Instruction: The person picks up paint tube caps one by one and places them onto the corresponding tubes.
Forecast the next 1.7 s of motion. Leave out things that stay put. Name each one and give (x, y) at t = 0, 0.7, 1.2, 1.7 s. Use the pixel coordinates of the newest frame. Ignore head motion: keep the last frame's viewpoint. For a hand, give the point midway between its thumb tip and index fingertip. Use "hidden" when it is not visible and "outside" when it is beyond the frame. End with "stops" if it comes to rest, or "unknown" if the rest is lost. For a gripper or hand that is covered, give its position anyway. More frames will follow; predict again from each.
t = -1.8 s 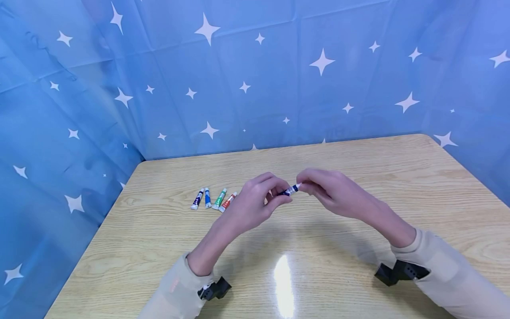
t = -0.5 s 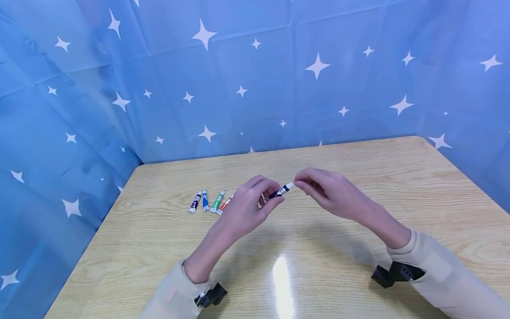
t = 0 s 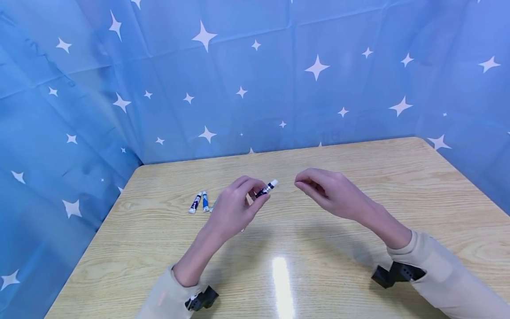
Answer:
black paint tube: (266, 190) (232, 188) (203, 190) (187, 198)
small white tube cap: (274, 183) (239, 181) (210, 183) (191, 190)
left hand: (274, 194) (240, 191) (211, 193) (193, 200)

